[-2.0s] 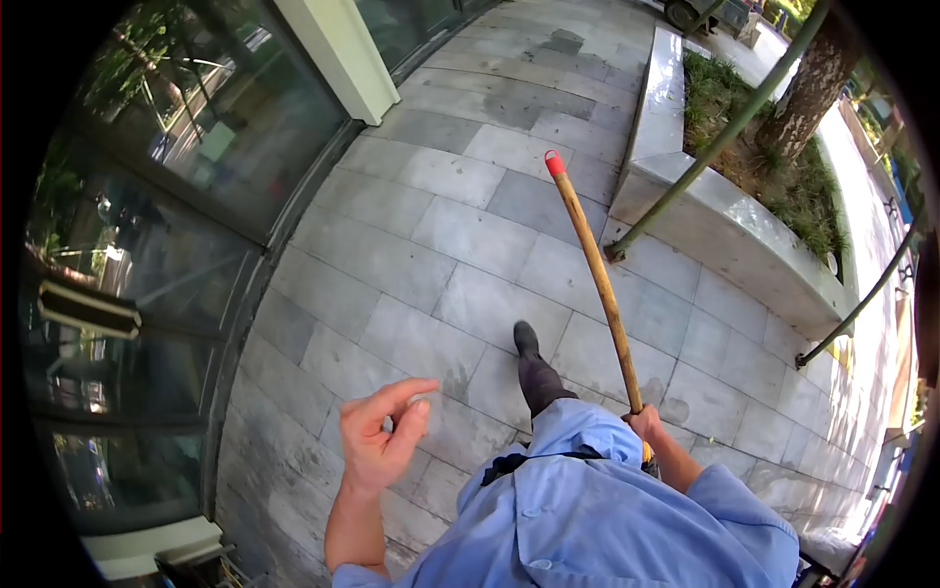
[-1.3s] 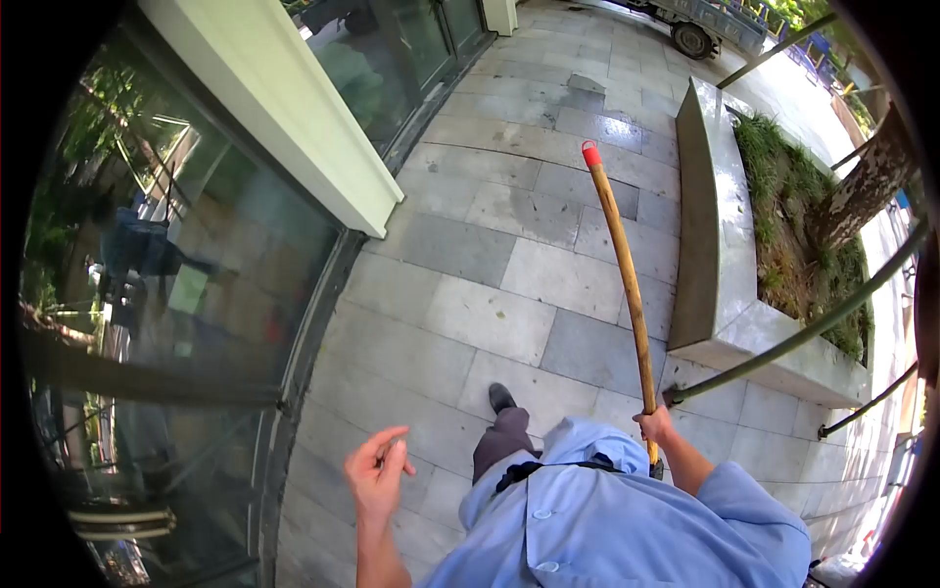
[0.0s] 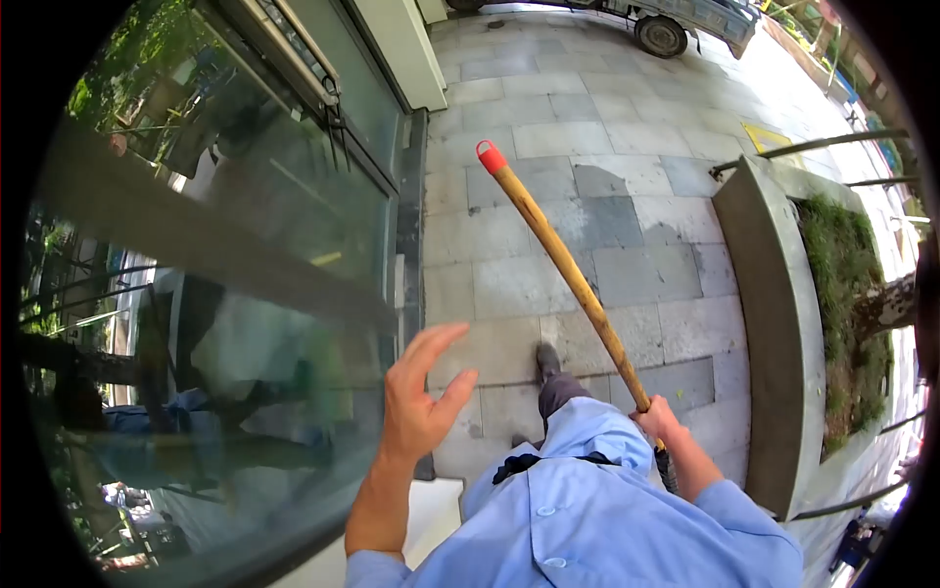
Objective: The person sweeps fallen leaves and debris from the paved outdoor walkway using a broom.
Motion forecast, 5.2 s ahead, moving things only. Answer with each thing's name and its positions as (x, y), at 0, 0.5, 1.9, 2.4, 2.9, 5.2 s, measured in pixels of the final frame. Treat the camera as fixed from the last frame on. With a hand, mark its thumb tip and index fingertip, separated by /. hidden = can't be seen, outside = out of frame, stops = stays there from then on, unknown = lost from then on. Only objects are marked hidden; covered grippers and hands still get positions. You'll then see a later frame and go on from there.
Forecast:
wooden-handled straw broom: (609, 338) (472, 148) outside outside outside (625, 3)
left hand: (466, 373)/(457, 332) (392, 55)/(379, 53) outside unknown
right hand: (631, 416)/(639, 413) (541, 164)/(546, 167) (443, 20)/(442, 20) unknown

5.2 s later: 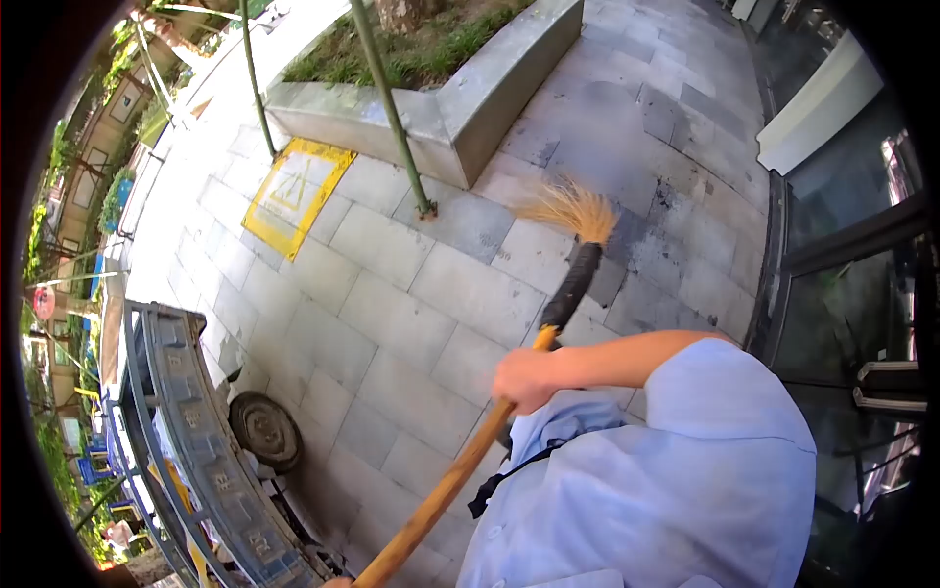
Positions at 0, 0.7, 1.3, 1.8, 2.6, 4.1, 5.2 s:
wooden-handled straw broom: (492, 423) (614, 215) (545, 50) (521, 13) outside outside outside
left hand: outside (493, 110)/(491, 126) (468, 15)/(461, 22) outside outside outside outside
right hand: (517, 409)/(516, 401) (631, 261)/(643, 269) (556, 76)/(567, 81) (525, 52)/(534, 54) (623, 42)/(629, 44) (660, 7)/(666, 9) (684, 4)/(688, 5)

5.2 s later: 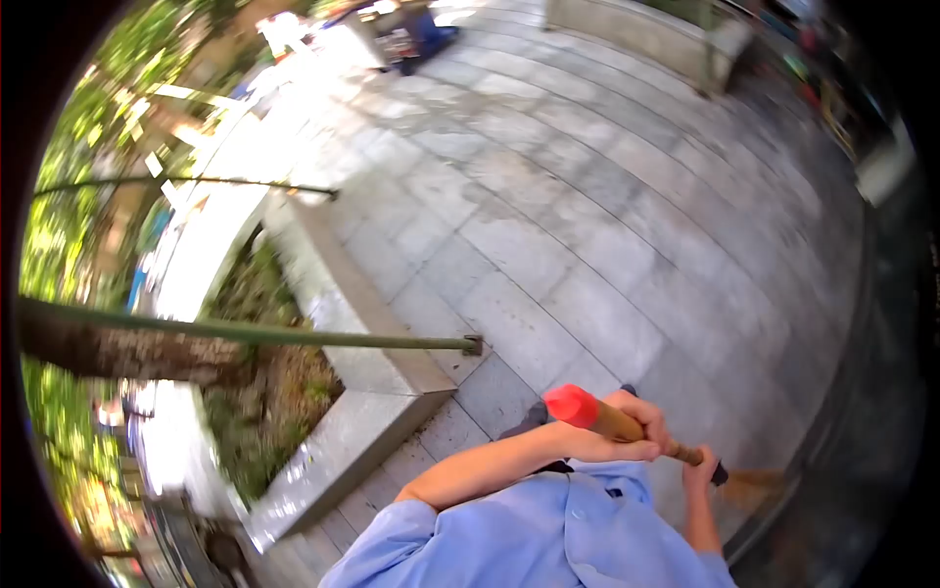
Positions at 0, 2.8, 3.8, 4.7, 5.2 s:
wooden-handled straw broom: (668, 445) outside outside (655, 426) (596, 398)
right hand: (688, 445)/(692, 455) outside (725, 564)/(717, 565) (628, 394)/(619, 394) (591, 385)/(584, 381)

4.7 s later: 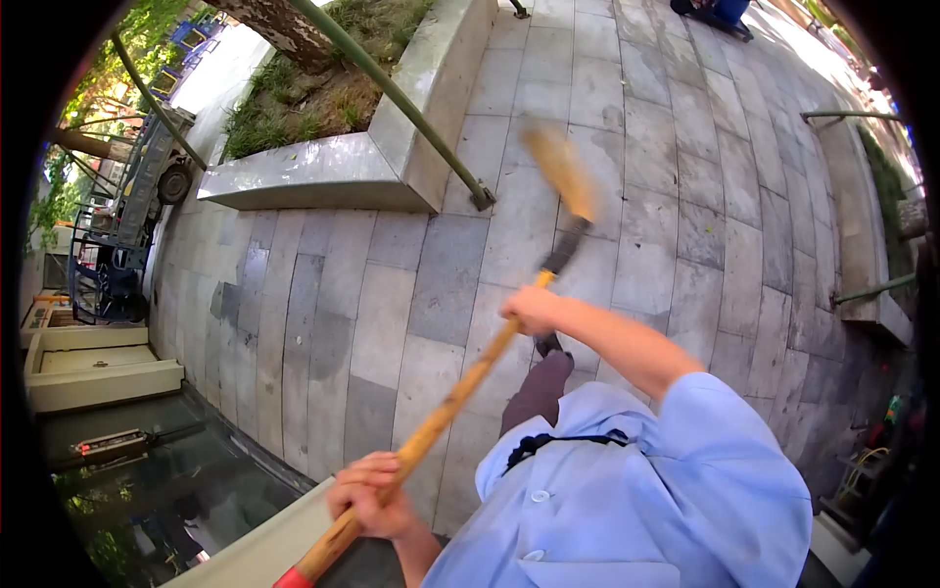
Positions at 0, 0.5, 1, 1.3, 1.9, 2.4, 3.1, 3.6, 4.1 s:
wooden-handled straw broom: (493, 350) (470, 251) (595, 207) (698, 129) (707, 137) (677, 55) outside (744, 49) (768, 18)
left hand: (361, 489)/(367, 485) (203, 507)/(219, 499) (448, 169)/(448, 200) (569, 44)/(576, 58) (702, 31)/(699, 36) outside outside outside outside
right hand: (520, 328)/(514, 319) (493, 266)/(491, 256) (606, 234)/(603, 232) (688, 163)/(691, 159) (699, 230)/(703, 240) (655, 118)/(659, 126) (705, 41)/(708, 45) (742, 97)/(746, 99) (762, 33)/(767, 34)

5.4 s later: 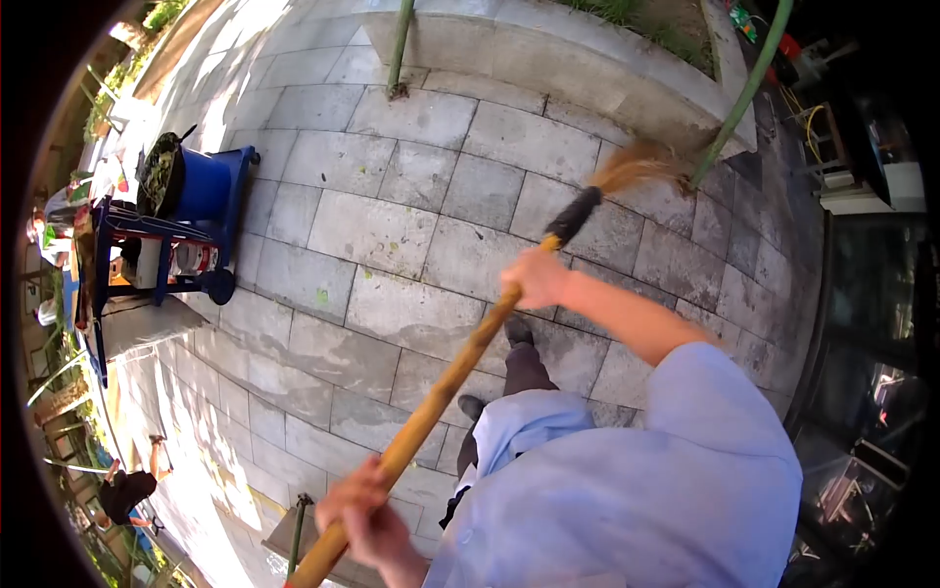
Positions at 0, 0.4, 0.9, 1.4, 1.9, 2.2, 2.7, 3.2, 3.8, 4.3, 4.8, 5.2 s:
wooden-handled straw broom: (489, 323) (332, 459) (280, 487) (150, 390) (148, 415) (106, 373) (105, 318) (86, 225) (102, 170) (124, 184) (157, 205) (214, 125)
left hand: (349, 508)/(361, 507) outside (183, 537)/(193, 538) (111, 494)/(118, 498) (84, 433)/(90, 439) (72, 453)/(76, 452) unknown
right hand: (517, 298)/(517, 288) (353, 428)/(349, 420) (359, 439)/(363, 434) (185, 353)/(190, 350) (202, 402)/(203, 400) (135, 341)/(139, 343) (133, 311)/(133, 310) (102, 220)/(104, 219) (118, 170)/(120, 166) unknown

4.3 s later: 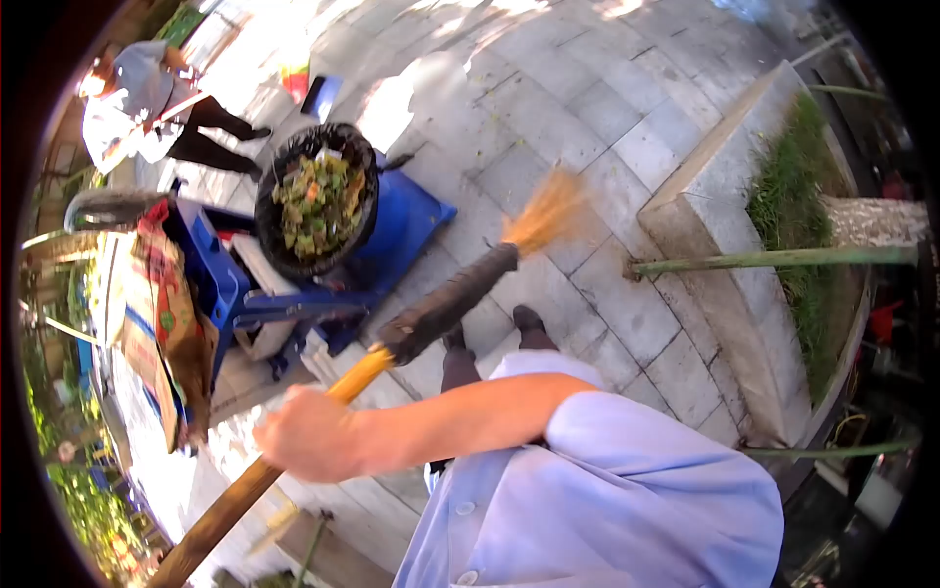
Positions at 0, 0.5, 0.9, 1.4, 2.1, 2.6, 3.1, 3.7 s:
wooden-handled straw broom: (380, 464) (459, 516) (570, 457) (579, 317) (568, 93) outside outside outside

